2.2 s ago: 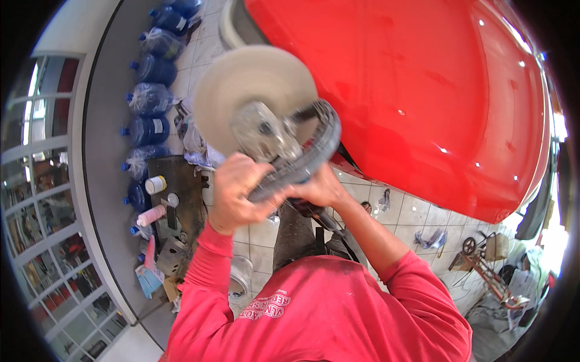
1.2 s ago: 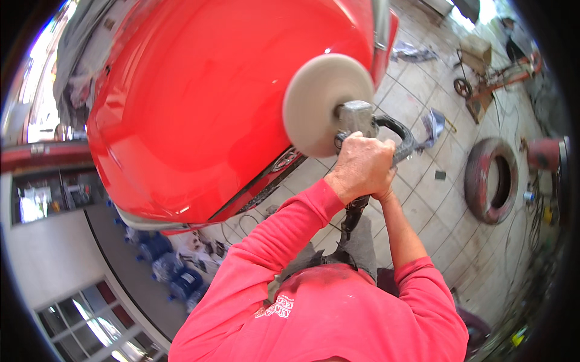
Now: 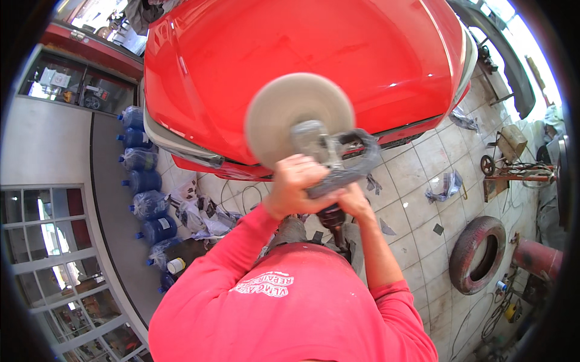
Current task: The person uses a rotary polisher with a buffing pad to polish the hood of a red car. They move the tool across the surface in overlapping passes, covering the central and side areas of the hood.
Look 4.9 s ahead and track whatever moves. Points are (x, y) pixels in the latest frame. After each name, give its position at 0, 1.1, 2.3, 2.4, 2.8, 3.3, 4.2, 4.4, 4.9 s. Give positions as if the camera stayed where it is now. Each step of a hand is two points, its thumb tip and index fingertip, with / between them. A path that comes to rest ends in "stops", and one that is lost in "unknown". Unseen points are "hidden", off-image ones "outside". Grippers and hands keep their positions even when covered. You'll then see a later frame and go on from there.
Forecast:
teal and black rotary polisher with buffing pad: (323, 158) (448, 106) (426, 78) (447, 70) (377, 59) (226, 80) (439, 25) (398, 6) (226, 52)
left hand: (340, 192)/(326, 180) (474, 65)/(453, 49) (445, 39)/(427, 29) (469, 41)/(450, 31) (389, 13)/(368, 6) (192, 46)/(189, 56) (449, 1)/outside outside (182, 28)/(188, 41)
right hand: (325, 190)/(324, 177) (431, 183)/(431, 178) (415, 178)/(416, 169) (436, 166)/(438, 163) (385, 168)/(391, 167) (279, 178)/(292, 158) (441, 91)/(443, 99) (404, 79)/(406, 83) (276, 129)/(292, 125)

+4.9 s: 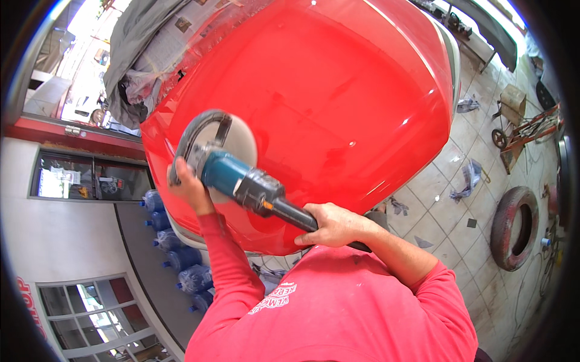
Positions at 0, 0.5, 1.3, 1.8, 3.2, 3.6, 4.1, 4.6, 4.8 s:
teal and black rotary polisher with buffing pad: (228, 176) (353, 110) (255, 94) (174, 105) (243, 13) outside outside (271, 3) (215, 50)
left hand: (176, 156)/(187, 164) (325, 61)/(319, 63) (228, 59)/(227, 65) (141, 94)/(146, 99) outside/(219, 8) outside outside outside (182, 34)/(184, 40)
right hand: (299, 243)/(311, 226) (387, 211)/(390, 197) (303, 184)/(310, 169) (196, 115)/(214, 125) (287, 21)/(293, 27) outside/(364, 1) outside (326, 20)/(323, 29) (253, 76)/(259, 80)

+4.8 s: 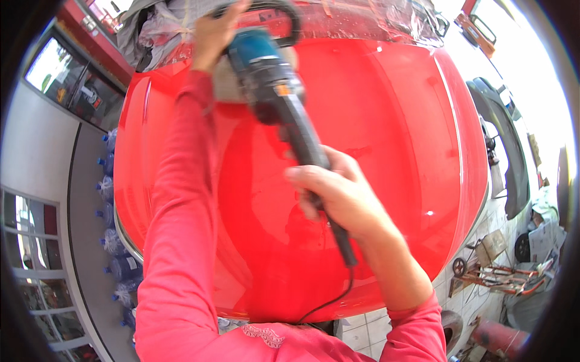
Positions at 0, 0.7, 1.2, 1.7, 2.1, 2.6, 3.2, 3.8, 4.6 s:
teal and black rotary polisher with buffing pad: (258, 62) (408, 74) (437, 107) (195, 105) (158, 138) (437, 135) (395, 170) (232, 191) (446, 249)
left hand: (234, 2)/(232, 11) (400, 13)/(385, 11) (463, 65)/(441, 56) (185, 48)/(186, 38) (123, 86)/(131, 87) (448, 70)/(440, 67) (424, 102)/(401, 93) (172, 111)/(180, 115) (490, 212)/(473, 191)
right hand: (289, 171)/(290, 164) (435, 162)/(421, 174) (423, 209)/(419, 201) (202, 232)/(215, 221) (182, 245)/(208, 242) (418, 252)/(418, 244) (350, 295)/(358, 282) (277, 316)/(283, 301) (390, 331)/(393, 322)

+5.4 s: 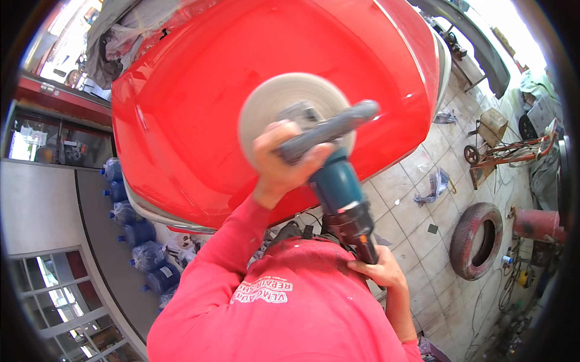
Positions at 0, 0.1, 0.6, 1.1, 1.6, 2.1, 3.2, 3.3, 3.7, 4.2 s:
teal and black rotary polisher with buffing pad: (333, 181) (376, 173) (422, 168) (278, 228) (421, 194) (374, 212) (416, 62) (410, 60) (299, 57) (152, 72)
left hand: (326, 148)/(304, 147) (390, 135)/(368, 125) (455, 140)/(434, 125) (244, 234)/(227, 222) (452, 173)/(437, 156) (385, 193)/(363, 179) (423, 22)/(406, 22) (414, 18)/(399, 19) (278, 8)/(271, 16) (118, 65)/(120, 67)
right hand: (348, 263)/(354, 260) (370, 257)/(375, 260) (407, 243)/(408, 244) (343, 273)/(349, 261) (398, 263)/(400, 260) (377, 271)/(384, 269) (452, 104)/(436, 129) (448, 101)/(432, 129) (354, 94)/(355, 124) (208, 109)/(202, 83)

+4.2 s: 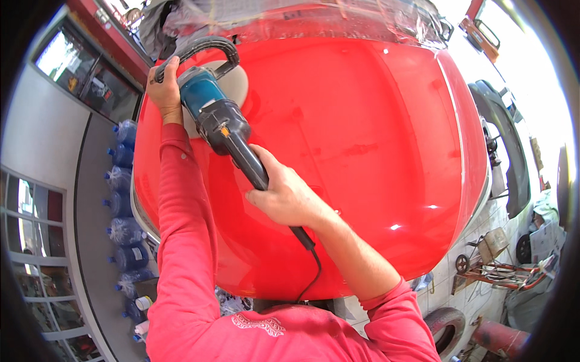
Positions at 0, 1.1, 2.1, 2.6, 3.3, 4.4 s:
teal and black rotary polisher with buffing pad: (206, 98) (386, 64) (332, 52) (444, 72) (408, 73) (293, 72)
left hand: (171, 58)/(173, 61) (391, 21)/(379, 18) (309, 2)/(297, 4) (441, 28)/(431, 30) (420, 32)/(403, 29) (268, 17)/(265, 25)
right hand: (256, 193)/(259, 147) (391, 156)/(394, 131) (361, 144)/(355, 120) (460, 141)/(457, 131) (411, 165)/(411, 142) (319, 184)/(321, 145)

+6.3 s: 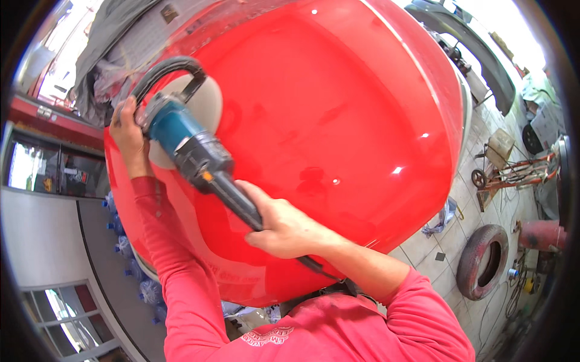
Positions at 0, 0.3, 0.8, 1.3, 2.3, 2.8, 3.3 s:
teal and black rotary polisher with buffing pad: (179, 133) (341, 40) (392, 42) (203, 103) (400, 53) (375, 81) (162, 170)
left hand: (126, 99)/(133, 100) outside/(304, 0) outside (161, 57)/(167, 65) outside/(371, 9) (376, 17)/(356, 24) (124, 128)/(133, 137)
right hand: (251, 233)/(240, 181) (379, 161)/(368, 119) (413, 152)/(404, 119) (273, 212)/(254, 166) (425, 166)/(417, 137) (398, 200)/(395, 167) (244, 247)/(231, 212)

